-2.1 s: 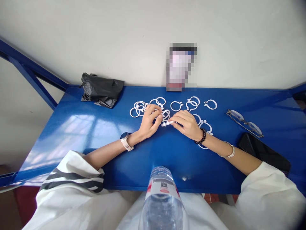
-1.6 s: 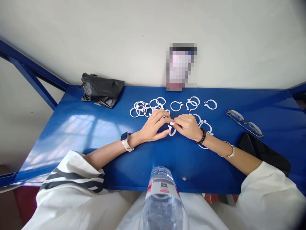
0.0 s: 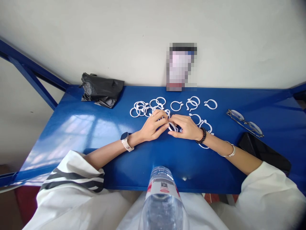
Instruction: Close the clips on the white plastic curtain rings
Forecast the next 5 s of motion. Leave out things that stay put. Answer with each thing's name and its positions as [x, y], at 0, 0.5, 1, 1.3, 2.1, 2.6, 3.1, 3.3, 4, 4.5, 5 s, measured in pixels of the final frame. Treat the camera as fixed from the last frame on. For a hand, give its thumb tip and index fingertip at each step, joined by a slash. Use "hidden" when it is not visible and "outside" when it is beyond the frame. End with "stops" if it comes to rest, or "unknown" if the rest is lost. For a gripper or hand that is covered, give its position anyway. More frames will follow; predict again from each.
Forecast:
white plastic curtain ring: [173, 127] [173, 128] [173, 127] [173, 128] [171, 131] [172, 128] [167, 124] [168, 124] [165, 125] stops
left hand: [168, 125]/[168, 127] [169, 125]/[168, 127] [169, 125]/[168, 128] [169, 126]/[169, 128] [170, 124]/[169, 126] [176, 135]/[171, 121] [172, 128]/[172, 120] [173, 129]/[172, 121] [172, 128]/[170, 124] [172, 127]/[169, 123] [171, 128]/[167, 128]
right hand: [167, 132]/[168, 125] [166, 133]/[168, 127] [167, 132]/[169, 127] [167, 132]/[170, 128] [169, 127]/[170, 127] [172, 125]/[171, 124] [173, 122]/[173, 121] [172, 122]/[173, 122] [171, 124]/[175, 127] [170, 125]/[173, 126] [168, 127]/[171, 128]

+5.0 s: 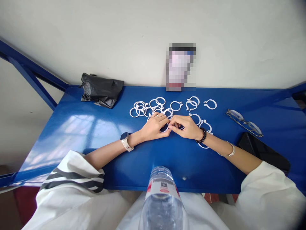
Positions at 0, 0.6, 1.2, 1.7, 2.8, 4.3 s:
left hand: [171, 128]/[167, 128] [171, 127]/[169, 126] [173, 130]/[166, 122] [170, 128]/[166, 122] [170, 130]/[165, 125] [171, 130]/[167, 124]

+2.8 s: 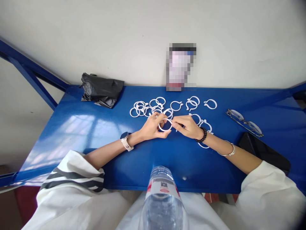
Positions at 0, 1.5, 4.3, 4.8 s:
right hand: [171, 124]/[175, 129] [172, 124]/[174, 129] [177, 114]/[171, 109] [177, 113]/[171, 113]

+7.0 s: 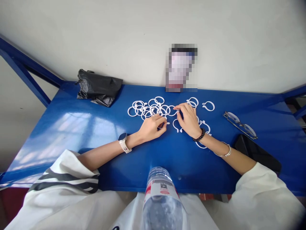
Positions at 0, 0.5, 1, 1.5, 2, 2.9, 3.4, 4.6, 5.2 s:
white plastic curtain ring: [172, 111] [170, 112] [169, 116] [169, 115] [164, 122] [171, 117] [170, 118] [165, 121] [165, 122]
left hand: [165, 123]/[165, 126] [166, 120]/[164, 113] [164, 116]/[163, 117] [165, 117]/[165, 120] [163, 116]/[166, 118] [168, 121]/[167, 122] [168, 121]/[166, 123] [169, 124]/[159, 128] [169, 124]/[159, 129]
right hand: [178, 112]/[173, 110] [176, 116]/[172, 115] [174, 117]/[170, 113] [178, 113]/[173, 120] [172, 118]/[175, 125] [172, 115]/[172, 119] [176, 112]/[177, 119] [172, 119]/[173, 123] [171, 120]/[173, 124]

